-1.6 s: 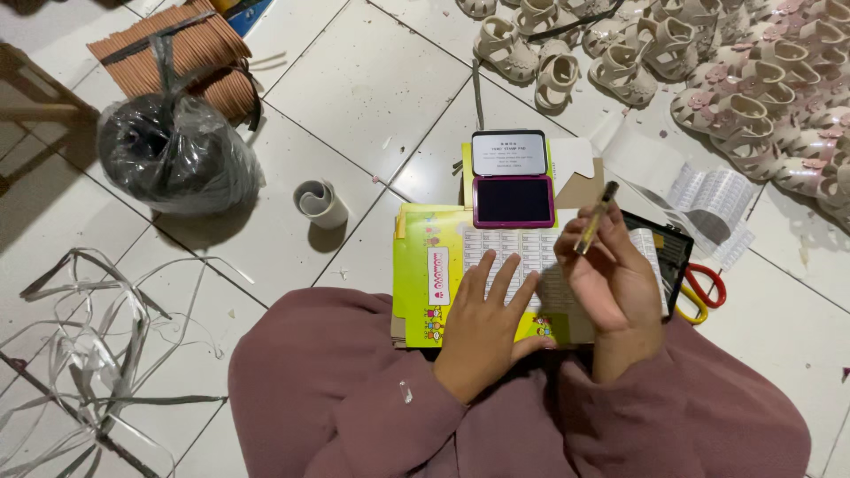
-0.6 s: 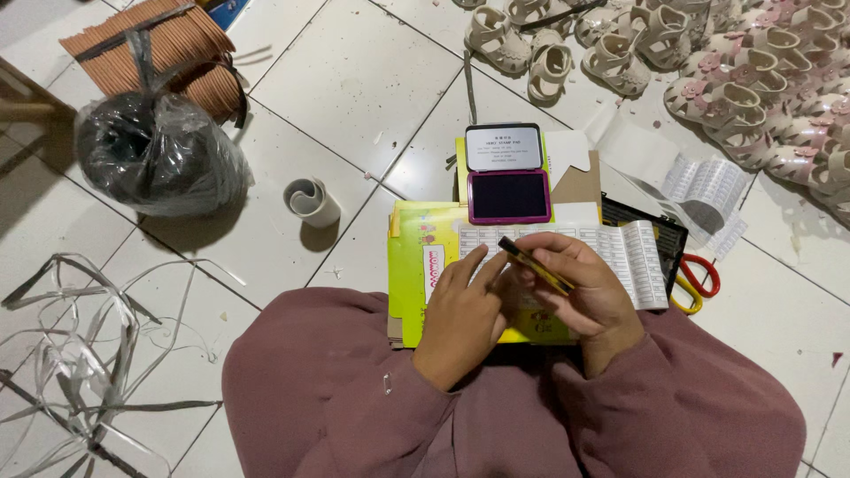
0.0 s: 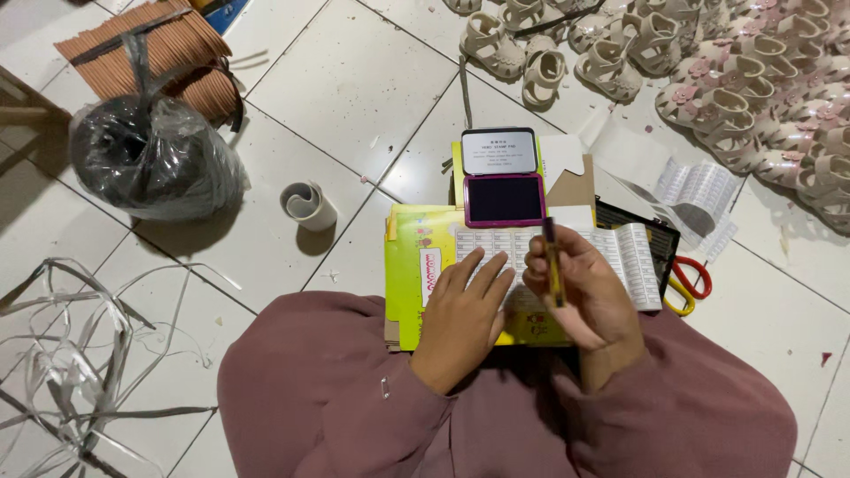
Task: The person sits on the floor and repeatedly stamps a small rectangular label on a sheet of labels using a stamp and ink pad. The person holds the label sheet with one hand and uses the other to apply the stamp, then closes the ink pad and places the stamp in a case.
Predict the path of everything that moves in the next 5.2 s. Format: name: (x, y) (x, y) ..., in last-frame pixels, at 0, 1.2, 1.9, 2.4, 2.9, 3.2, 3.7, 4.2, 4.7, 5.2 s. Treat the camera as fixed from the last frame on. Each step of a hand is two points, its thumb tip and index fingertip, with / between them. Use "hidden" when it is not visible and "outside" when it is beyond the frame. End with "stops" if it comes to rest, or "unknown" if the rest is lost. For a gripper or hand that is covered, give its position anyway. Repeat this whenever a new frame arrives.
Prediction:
small yellow and black stamp: (552, 263) (528, 246) (515, 201) (484, 232) (477, 240) (475, 239) (504, 210) (516, 200) (480, 247) (479, 246)
left hand: (499, 312)/(510, 270) (495, 312)/(500, 280) (513, 318)/(501, 269) (510, 322)/(490, 270) (509, 325)/(482, 270) (506, 325)/(483, 269) (504, 323)/(483, 266) (506, 324)/(484, 267) (509, 333)/(483, 276) (507, 339)/(484, 276)
right hand: (566, 258)/(551, 237) (537, 251)/(542, 233) (517, 217)/(510, 198) (498, 248)/(486, 225) (485, 260)/(475, 237) (486, 260)/(474, 236) (518, 232)/(504, 207) (518, 220)/(511, 197) (486, 267)/(478, 244) (488, 264)/(478, 244)

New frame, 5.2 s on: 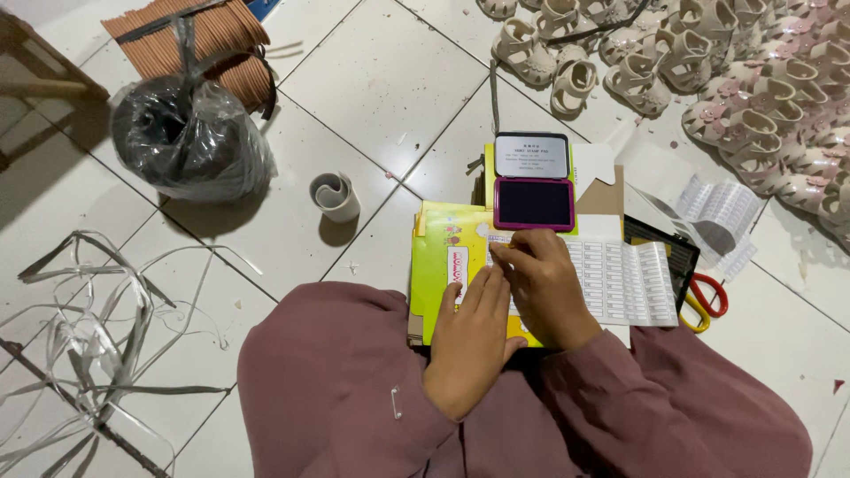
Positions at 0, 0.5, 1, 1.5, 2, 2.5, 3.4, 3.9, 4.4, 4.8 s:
small yellow and black stamp: (499, 248) (546, 205) (501, 257) (497, 258) (541, 209) (504, 268) (498, 267) (540, 203) (501, 277) (499, 279)
left hand: (521, 343)/(503, 278) (519, 344)/(503, 281) (518, 349)/(502, 288) (515, 353)/(500, 290) (503, 336)/(503, 285) (514, 355)/(503, 295) (511, 355)/(501, 300) (498, 340)/(498, 298) (511, 362)/(497, 311) (508, 364)/(495, 311)
right hand: (507, 267)/(499, 246) (547, 223)/(540, 203) (507, 278)/(502, 257) (504, 280)/(496, 257) (547, 225)/(538, 204) (508, 286)/(503, 263) (506, 286)/(495, 262) (546, 220)/(537, 200) (502, 296)/(498, 276) (502, 298)/(495, 276)

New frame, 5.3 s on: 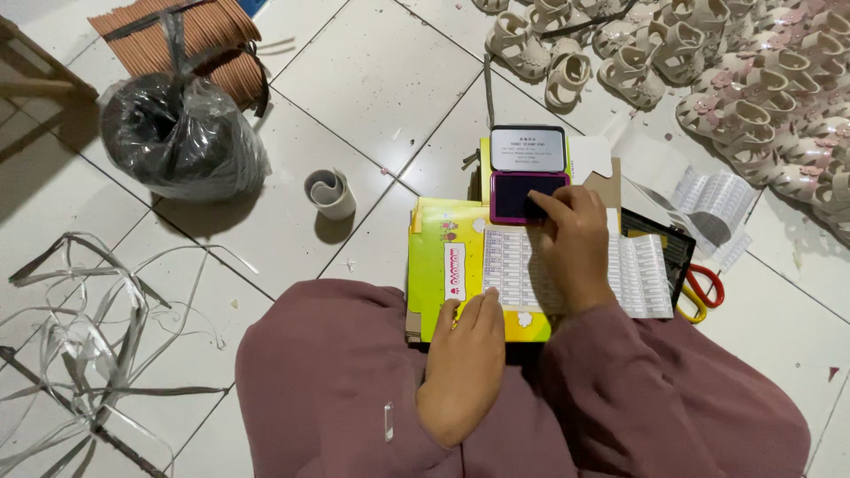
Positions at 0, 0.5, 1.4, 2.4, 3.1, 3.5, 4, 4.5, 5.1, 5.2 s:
small yellow and black stamp: (537, 197) (502, 278) (517, 254) (497, 293) (543, 209) (538, 217) (497, 303) (551, 283) (564, 219) (552, 197)
left hand: (491, 338)/(493, 301) (509, 359)/(495, 307) (490, 346)/(490, 309) (493, 361)/(486, 322) (484, 359)/(480, 318) (490, 365)/(489, 320) (503, 387)/(492, 370) (495, 378)/(486, 365) (527, 351)/(523, 286) (521, 353)/(520, 289)
right hand: (544, 220)/(534, 196) (504, 299)/(501, 277) (535, 281)/(519, 248) (499, 315)/(495, 290) (556, 240)/(541, 207) (551, 250)/(541, 212) (498, 324)/(494, 301) (551, 287)/(557, 260) (568, 234)/(560, 208) (562, 216)/(552, 191)

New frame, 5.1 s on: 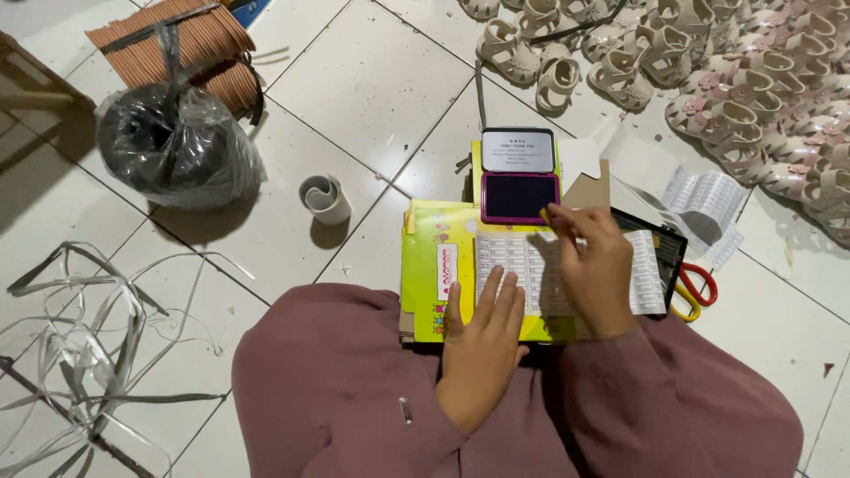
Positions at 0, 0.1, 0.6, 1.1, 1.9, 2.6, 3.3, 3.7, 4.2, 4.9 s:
small yellow and black stamp: (556, 220) (544, 199) (505, 235) (499, 245) (533, 201) (501, 260) (534, 218) (529, 201) (503, 268) (500, 266)
left hand: (523, 352)/(518, 287) (517, 355)/(515, 290) (511, 324)/(512, 300) (512, 324)/(515, 301) (506, 328)/(511, 296) (502, 329)/(509, 295) (500, 328)/(509, 291) (501, 331)/(510, 291) (507, 331)/(508, 305) (502, 333)/(505, 300)
right hand: (561, 235)/(553, 209) (555, 217)/(544, 193) (511, 253)/(504, 232) (505, 265)/(499, 246) (536, 214)/(528, 198) (506, 277)/(497, 258) (546, 248)/(529, 215) (535, 213)/(525, 196) (508, 284)/(502, 266) (508, 281)/(499, 262)

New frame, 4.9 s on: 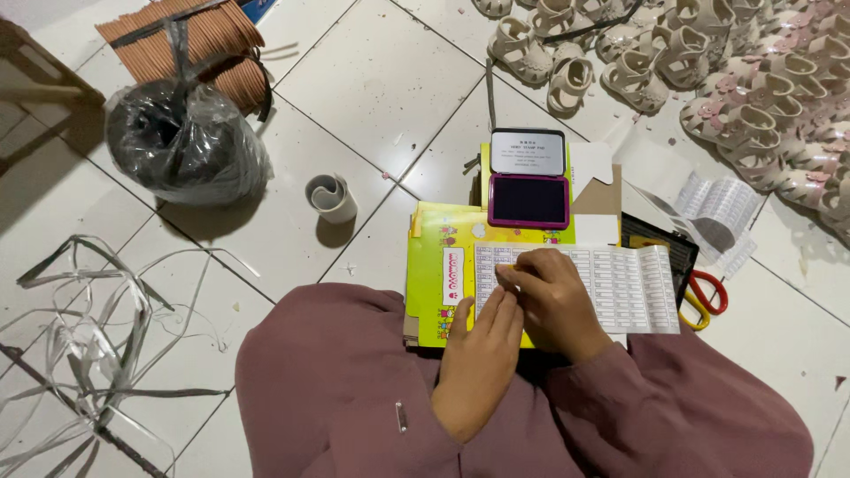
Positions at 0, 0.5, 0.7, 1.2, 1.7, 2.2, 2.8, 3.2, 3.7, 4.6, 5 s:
small yellow and black stamp: (506, 270) (538, 212) (541, 209) (506, 282) (512, 265) (541, 220) (509, 291) (528, 261) (538, 215) (516, 270) (539, 211)
left hand: (506, 338)/(510, 304) (503, 348)/(513, 301) (503, 349)/(512, 302) (513, 354)/(512, 317) (513, 356)/(515, 315) (514, 361)/(516, 317) (516, 364)/(514, 323) (513, 374)/(513, 328) (511, 363)/(510, 318) (510, 363)/(510, 318) (509, 372)/(513, 333)
right hand: (514, 285)/(505, 266) (541, 227)/(534, 208) (546, 231)/(538, 207) (512, 300)/(505, 281) (530, 284)/(518, 261) (548, 248)/(538, 221) (513, 312)/(506, 291) (542, 289)/(528, 253) (547, 245)/(536, 215) (533, 290)/(525, 260) (536, 227)/(534, 209)

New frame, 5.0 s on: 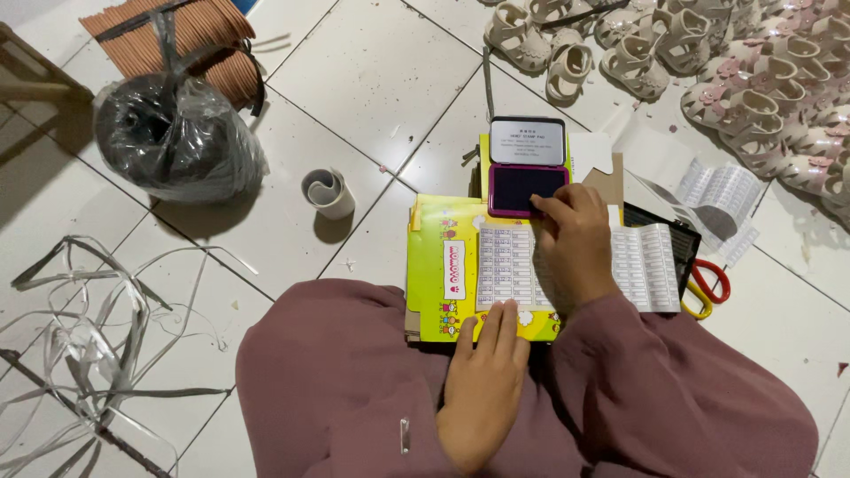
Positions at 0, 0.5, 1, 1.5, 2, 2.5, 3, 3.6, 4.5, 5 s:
small yellow and black stamp: (539, 202) (511, 294) (507, 293) (542, 197) (509, 305) (520, 296) (563, 267) (545, 190) (509, 246) (547, 196)
left hand: (512, 365)/(515, 326) (521, 371)/(510, 350) (522, 365)/(515, 347) (520, 372)/(510, 358) (528, 384)/(511, 367) (523, 379)/(509, 363) (544, 356)/(536, 290) (527, 351)/(521, 301) (528, 361)/(522, 301) (515, 343)/(520, 301)
right hand: (536, 218)/(534, 201) (514, 318)/(508, 292) (513, 314)/(503, 290) (549, 222)/(539, 194) (512, 324)/(507, 303) (532, 313)/(522, 289) (570, 264)/(568, 235) (554, 217)/(544, 184) (515, 266)/(505, 247) (553, 206)/(543, 193)

